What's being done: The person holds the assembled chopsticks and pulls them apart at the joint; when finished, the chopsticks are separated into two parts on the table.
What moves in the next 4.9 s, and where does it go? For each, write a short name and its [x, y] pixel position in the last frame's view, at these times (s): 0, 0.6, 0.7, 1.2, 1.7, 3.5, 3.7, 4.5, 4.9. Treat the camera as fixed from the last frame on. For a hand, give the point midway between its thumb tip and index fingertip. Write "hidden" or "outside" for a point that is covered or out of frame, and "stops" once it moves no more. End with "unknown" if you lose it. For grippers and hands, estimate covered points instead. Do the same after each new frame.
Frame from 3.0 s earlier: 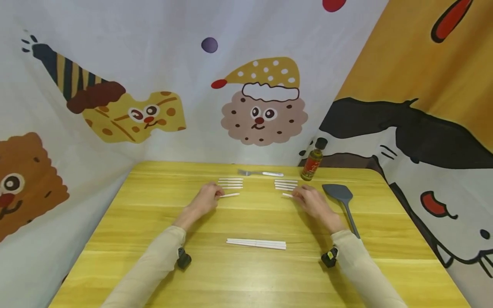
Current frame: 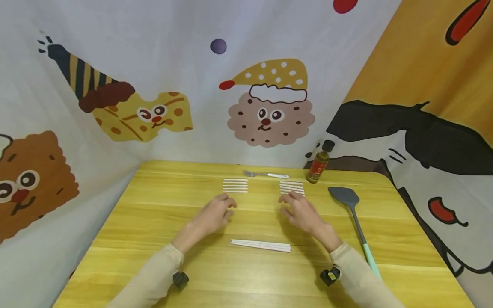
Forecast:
white chopstick tip half: [246, 240] [246, 240] [246, 240] [247, 241] [247, 241] hidden [191, 198] [232, 197] [234, 197]
white chopstick handle half: [275, 244] [275, 244] [275, 244] [273, 243] [273, 243] hidden [322, 207] [292, 199] [291, 198]
left hand: [235, 212] [244, 230] [245, 233] [246, 239] [246, 239] unknown
right hand: [282, 207] [272, 228] [270, 231] [268, 238] [268, 238] unknown

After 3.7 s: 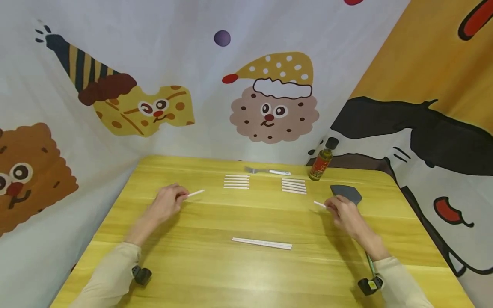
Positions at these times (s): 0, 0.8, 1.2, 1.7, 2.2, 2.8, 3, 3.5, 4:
white chopstick tip half: [193, 194] [234, 194] stops
white chopstick handle half: [324, 205] [295, 197] stops
left hand: [192, 197] [231, 194] [232, 194] [234, 193] [233, 192] [237, 205] [242, 214] [249, 230] [250, 240]
right hand: [325, 207] [296, 197] [295, 196] [296, 196] [295, 195] [282, 209] [276, 220] [267, 244] [269, 242]

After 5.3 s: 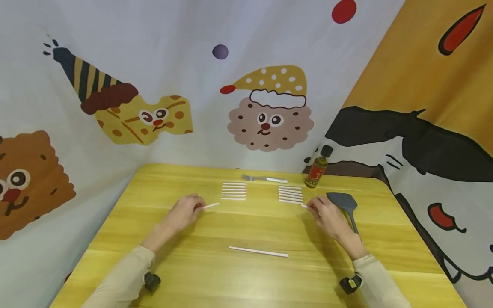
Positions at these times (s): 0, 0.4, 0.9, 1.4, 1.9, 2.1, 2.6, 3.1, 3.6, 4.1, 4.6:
white chopstick tip half: [207, 206] [227, 204] [230, 204] [233, 203] stops
white chopstick handle half: [311, 209] [294, 207] stops
left hand: [208, 209] [226, 206] [229, 205] [231, 203] [231, 203] [232, 202] [234, 209] [244, 236] [246, 249] [248, 253] unknown
right hand: [307, 209] [290, 207] [286, 205] [290, 204] [289, 204] [290, 205] [283, 220] [276, 237] [268, 251] [267, 251] unknown

